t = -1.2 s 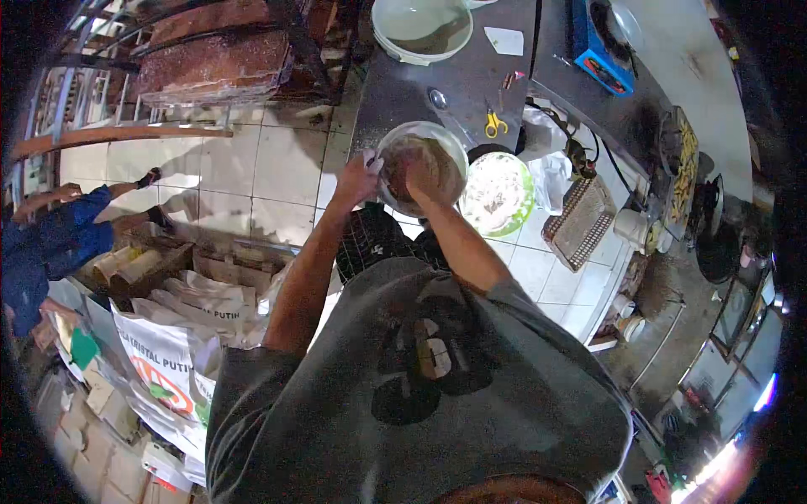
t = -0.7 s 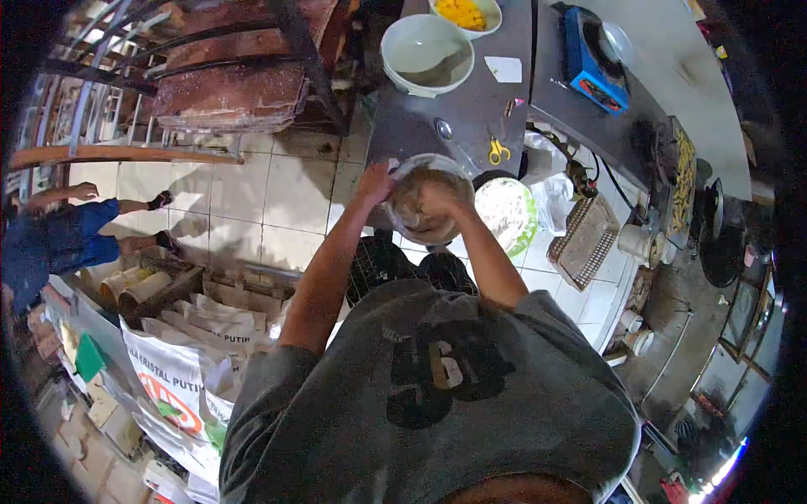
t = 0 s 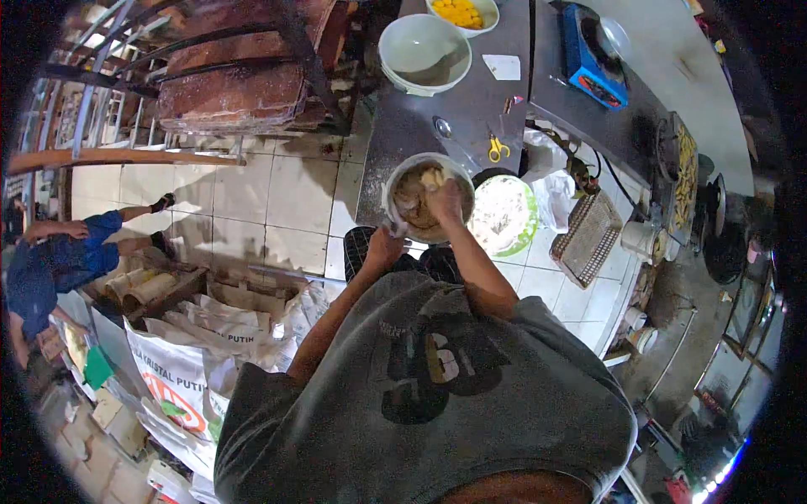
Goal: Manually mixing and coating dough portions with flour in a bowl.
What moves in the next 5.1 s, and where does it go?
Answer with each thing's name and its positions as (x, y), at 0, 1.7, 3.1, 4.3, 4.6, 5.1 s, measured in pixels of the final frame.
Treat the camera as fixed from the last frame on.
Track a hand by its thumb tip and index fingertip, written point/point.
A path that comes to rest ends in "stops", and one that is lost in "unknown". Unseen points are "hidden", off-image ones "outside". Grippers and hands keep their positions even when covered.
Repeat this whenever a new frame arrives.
left hand: (404, 232)/(395, 229) (398, 228)/(389, 221) (390, 191)/(387, 175) stops
right hand: (431, 189)/(440, 185) (421, 213)/(423, 205) (413, 218)/(414, 202) (423, 215)/(427, 210) (427, 208)/(426, 203) (431, 219)/(429, 217)

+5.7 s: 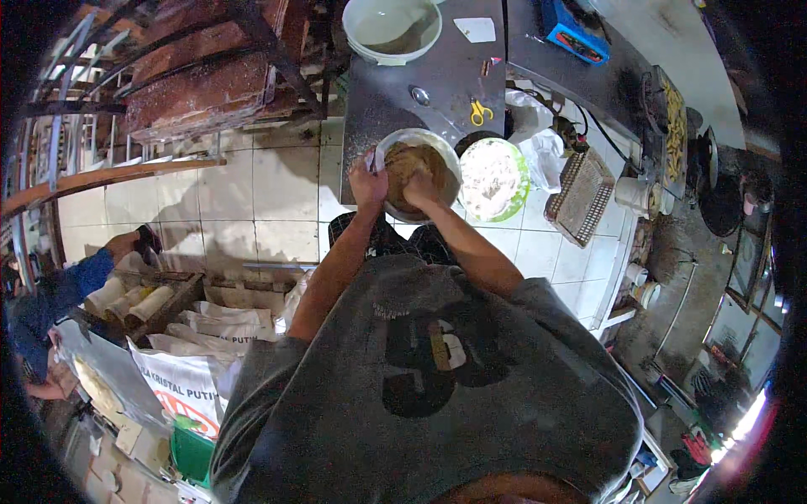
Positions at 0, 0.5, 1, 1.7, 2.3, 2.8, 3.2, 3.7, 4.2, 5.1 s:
white mixing bowl with handle: (417, 175) (415, 176) (423, 178) (424, 174) (424, 181) (425, 179) (423, 179) (427, 179) (429, 178) (433, 184)
yellow-brown dough: (414, 174) (415, 172) (418, 175) (420, 167) (418, 179) (420, 178) (417, 177) (421, 177) (424, 170) (433, 177)
left hand: (381, 165)/(373, 151) (384, 171)/(373, 158) (390, 172)/(379, 160) (390, 177)/(377, 167) (388, 183)/(377, 170) (392, 180)/(376, 167) (390, 177)/(377, 166) (396, 178)/(383, 163) (395, 180)/(382, 166) (402, 181)/(386, 161)
right hand: (406, 183)/(406, 177) (408, 199)/(407, 190) (418, 192)/(418, 189) (416, 189)/(421, 175) (421, 189)/(422, 181) (427, 184)/(430, 172) (426, 184)/(434, 172) (420, 183)/(425, 178) (424, 188)/(427, 178) (410, 189)/(415, 177)

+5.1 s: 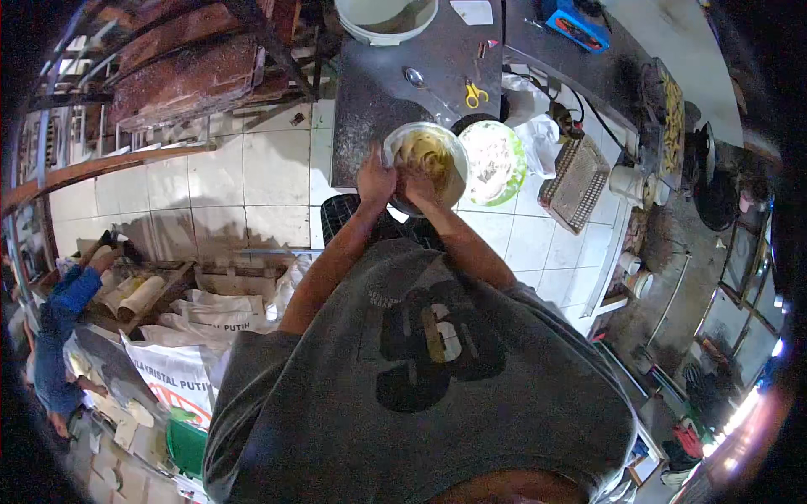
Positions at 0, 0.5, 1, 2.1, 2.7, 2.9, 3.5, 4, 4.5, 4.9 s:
white mixing bowl with handle: (424, 168) (414, 171) (413, 169) (386, 154) (391, 154) (405, 152) (422, 155) stops
yellow-brown dough: (424, 161) (411, 162) (404, 166) (379, 154) (384, 158) (413, 155) (454, 163) stops
green plate of flour: (490, 163) (490, 163) (490, 163) (490, 163) (490, 163) (490, 163) (478, 161) (500, 176) (413, 195) (375, 170)
left hand: (392, 165)/(375, 145) (386, 168)/(370, 150) (377, 168)/(365, 150) (371, 172)/(361, 166) (355, 191)/(347, 189) (383, 215)/(372, 214) (451, 190)/(435, 181) (466, 202)/(457, 184) (400, 253)/(394, 244) (349, 219)/(331, 205)
right hand: (401, 173)/(405, 160) (401, 188)/(401, 183) (413, 182)/(412, 167) (391, 170)/(393, 137) (419, 147)/(418, 139) (441, 153)/(429, 139) (559, 165)/(539, 160) (575, 148)/(557, 144) (554, 134)/(536, 129) (509, 138)/(492, 133)

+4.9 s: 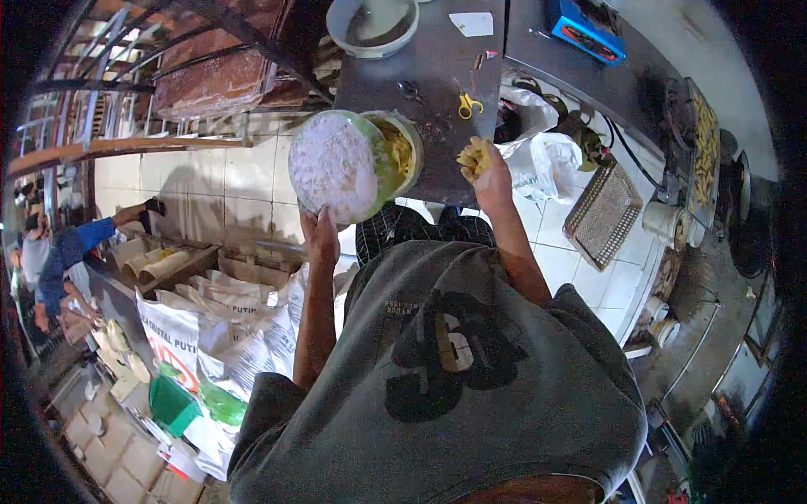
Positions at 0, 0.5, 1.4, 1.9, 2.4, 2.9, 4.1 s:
green plate of flour: (342, 166) (342, 162) (334, 162) (339, 157) (329, 153) (329, 153) (398, 138)
left hand: (327, 212)/(316, 198) (332, 207)/(312, 190) (331, 210)/(315, 198) (332, 204)/(313, 194) (327, 202)/(309, 189) (326, 200)/(305, 185) (384, 191)/(379, 170)
right hand: (491, 146)/(476, 142) (495, 136)/(481, 134) (435, 148)/(432, 143) (440, 152)/(434, 148) (442, 153)/(437, 149) (442, 152)/(439, 149) (507, 159)/(500, 154)

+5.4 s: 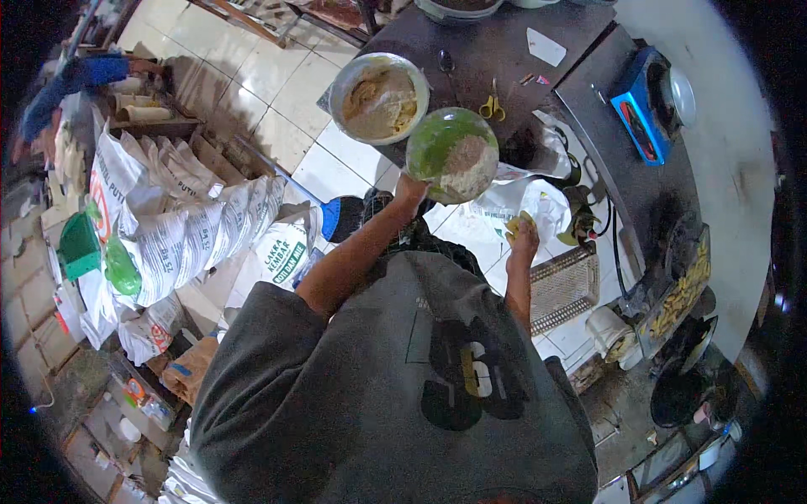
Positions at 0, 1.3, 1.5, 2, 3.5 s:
left hand: (430, 175)/(429, 161) (333, 212)/(329, 217) (326, 201)/(317, 203) (251, 158)/(250, 157) (345, 129)/(343, 114)
right hand: (524, 218)/(522, 211) (496, 195)/(495, 192) (491, 193)/(494, 189) (474, 173)/(481, 170) (366, 112)/(380, 100)

